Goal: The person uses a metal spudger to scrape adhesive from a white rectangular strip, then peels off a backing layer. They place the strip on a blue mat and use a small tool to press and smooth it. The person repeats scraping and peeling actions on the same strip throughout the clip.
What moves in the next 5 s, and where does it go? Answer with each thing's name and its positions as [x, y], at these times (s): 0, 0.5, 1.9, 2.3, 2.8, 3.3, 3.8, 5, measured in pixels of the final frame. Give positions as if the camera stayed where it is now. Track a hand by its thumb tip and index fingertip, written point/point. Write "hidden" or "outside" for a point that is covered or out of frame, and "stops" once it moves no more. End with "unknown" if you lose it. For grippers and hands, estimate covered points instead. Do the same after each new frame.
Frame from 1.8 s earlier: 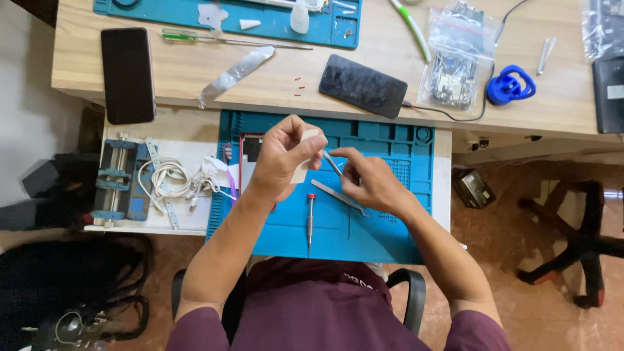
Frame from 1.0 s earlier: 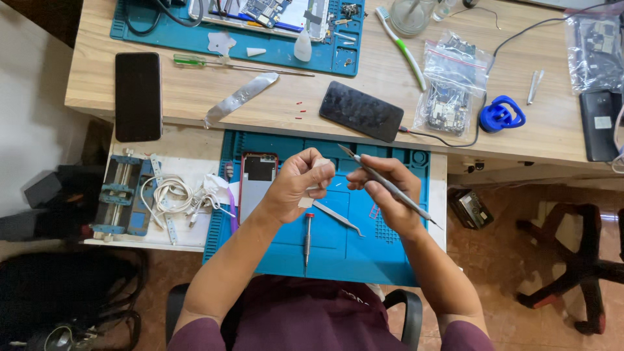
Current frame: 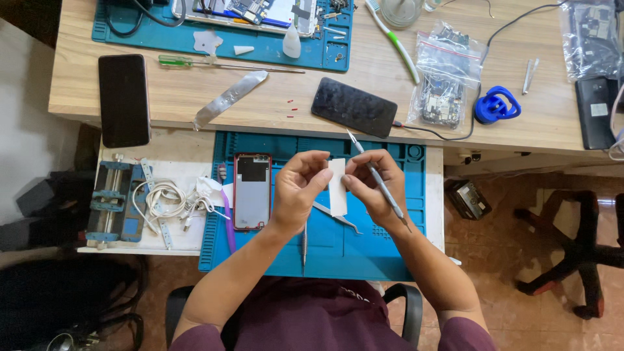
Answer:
white rectangular adhesive strip: [337, 187] [342, 195] [338, 195] [335, 198] [319, 182] [321, 167] [333, 165] [316, 140]
metal spudger with blade tip: [378, 180] [378, 179] [371, 183] [368, 184] [376, 187] [359, 179] [381, 178] [359, 157]
left hand: [330, 170]/[330, 154] [333, 180]/[334, 165] [334, 171]/[335, 164] [331, 168]/[334, 171] [326, 165]/[330, 157] [333, 162]/[334, 151] [347, 187]/[343, 152] [337, 145]/[331, 129]
right hand: [343, 178]/[353, 162] [345, 175]/[351, 162] [343, 176]/[348, 163] [340, 178]/[345, 166] [353, 173]/[355, 161] [361, 177]/[377, 137] [366, 161]/[364, 170] [355, 154]/[352, 145]

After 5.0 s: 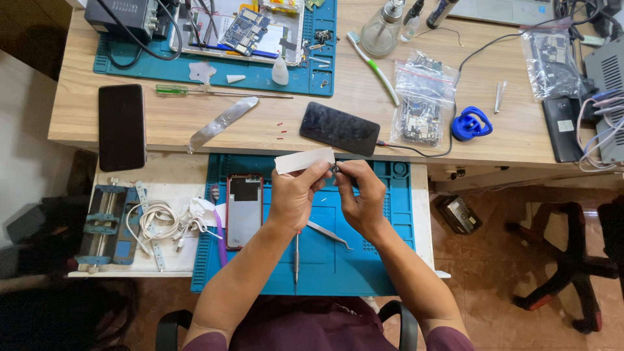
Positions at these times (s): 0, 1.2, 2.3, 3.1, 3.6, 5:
white rectangular adhesive strip: [304, 160] [304, 164] [303, 167] [307, 172] [308, 175] [332, 151]
metal spudger with blade tip: [344, 175] hidden hidden hidden hidden [364, 186]
left hand: [324, 164]/[318, 149] [326, 166]/[320, 157] [329, 169]/[322, 158] [331, 175]/[325, 165] [331, 177]/[327, 167] [338, 172]/[343, 179]
right hand: [340, 172]/[337, 164] [339, 176]/[335, 163] [338, 177]/[332, 168] [342, 179]/[333, 171] [342, 180]/[334, 174] [354, 166]/[350, 177]

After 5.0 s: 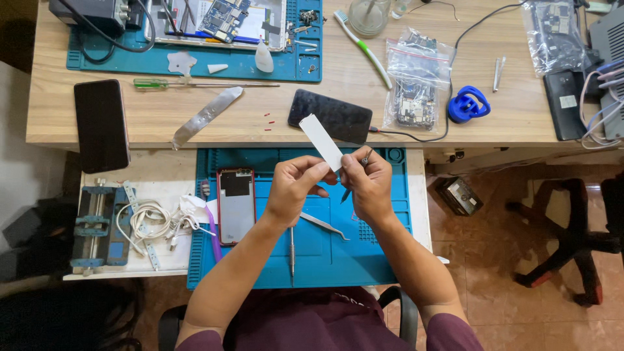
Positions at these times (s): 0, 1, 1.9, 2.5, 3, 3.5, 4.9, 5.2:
white rectangular adhesive strip: [322, 141] [303, 154] [295, 160] [296, 161] [295, 160] [303, 159] [302, 139] [304, 139]
metal spudger with blade tip: [357, 175] [344, 182] hidden hidden hidden [343, 191] [336, 179] [336, 179]
left hand: [328, 163]/[334, 169] [319, 160]/[317, 171] [319, 163]/[314, 158] [320, 164]/[312, 156] [319, 164]/[312, 155] [325, 169]/[322, 172] [312, 161]/[317, 169] [314, 163]/[319, 171]
right hand: [345, 156]/[342, 168] [332, 165]/[330, 175] [326, 176]/[322, 172] [323, 175]/[322, 172] [324, 177]/[322, 172] [343, 164]/[334, 163] [327, 171]/[324, 165] [325, 171]/[322, 166]

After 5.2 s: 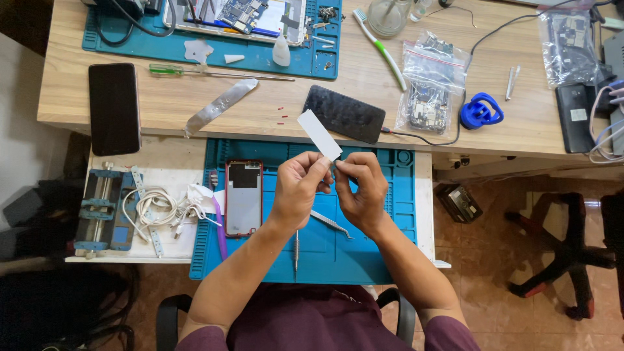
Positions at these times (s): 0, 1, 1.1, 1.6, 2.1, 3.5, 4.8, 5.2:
white rectangular adhesive strip: [320, 135] [318, 141] [318, 143] [317, 143] [320, 149] [299, 157] stops
metal spudger with blade tip: [349, 176] hidden hidden hidden [353, 198] [346, 176] stops
left hand: [328, 159]/[332, 167] [328, 166]/[330, 180] [327, 168]/[329, 180] [327, 167]/[328, 181] [337, 169]/[336, 182] [319, 154]/[322, 156] [319, 156]/[323, 165] [318, 156]/[323, 166]
right hand: [338, 168]/[336, 163] [339, 171]/[335, 168] [339, 171]/[335, 170] [338, 173]/[335, 170] [344, 167]/[343, 174] [337, 169]/[338, 163] stops

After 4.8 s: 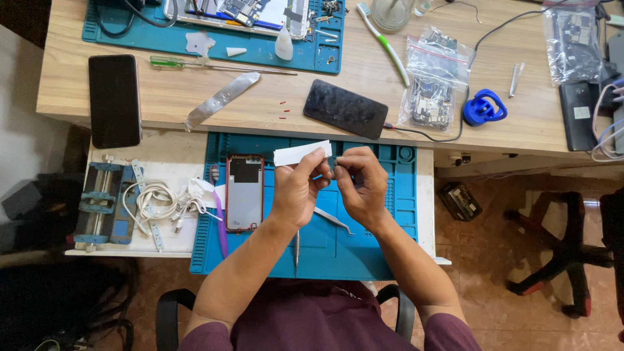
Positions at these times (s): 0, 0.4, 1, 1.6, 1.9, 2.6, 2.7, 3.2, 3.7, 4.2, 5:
metal spudger with blade tip: [351, 175] [349, 174] [350, 173] hidden hidden hidden hidden [355, 176] hidden hidden [376, 170]
left hand: [322, 150]/[325, 160] [320, 151]/[325, 160] [324, 155]/[327, 162] [326, 161]/[331, 162] [325, 162]/[330, 164] [325, 163]/[330, 163] [326, 162]/[331, 162] [324, 156]/[328, 163] [326, 164]/[324, 172] [327, 164]/[326, 170] [319, 188]/[295, 197]
right hand: [341, 165]/[338, 159] [340, 166]/[339, 160] [341, 165]/[339, 159] [343, 169]/[340, 163] [342, 169]/[338, 163] [341, 170]/[337, 163] [340, 170]/[338, 163] [344, 168]/[341, 160] [335, 163]/[324, 157] [338, 163]/[332, 165] [357, 166]/[353, 168]

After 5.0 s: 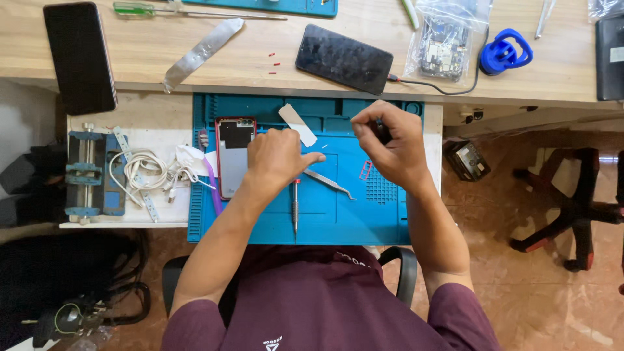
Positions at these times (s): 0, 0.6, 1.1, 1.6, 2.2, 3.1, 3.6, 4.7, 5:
metal spudger with blade tip: [378, 128] hidden hidden hidden hidden hidden hidden [391, 144] [393, 142]
left hand: [317, 151]/[292, 161] [315, 129]/[333, 117] [305, 124]/[323, 114] [316, 127]/[328, 123] [305, 124]/[316, 118] [321, 130]/[331, 131] [331, 129]/[339, 127] [339, 148]/[351, 136] [343, 146]/[349, 137]
right hand: [357, 123]/[353, 126] [334, 127]/[329, 120] [338, 128]/[322, 112] [330, 128]/[325, 121] [339, 119]/[333, 117] [329, 128]/[321, 130] [347, 124]/[340, 127] [362, 130]/[361, 135] [361, 130]/[362, 135]

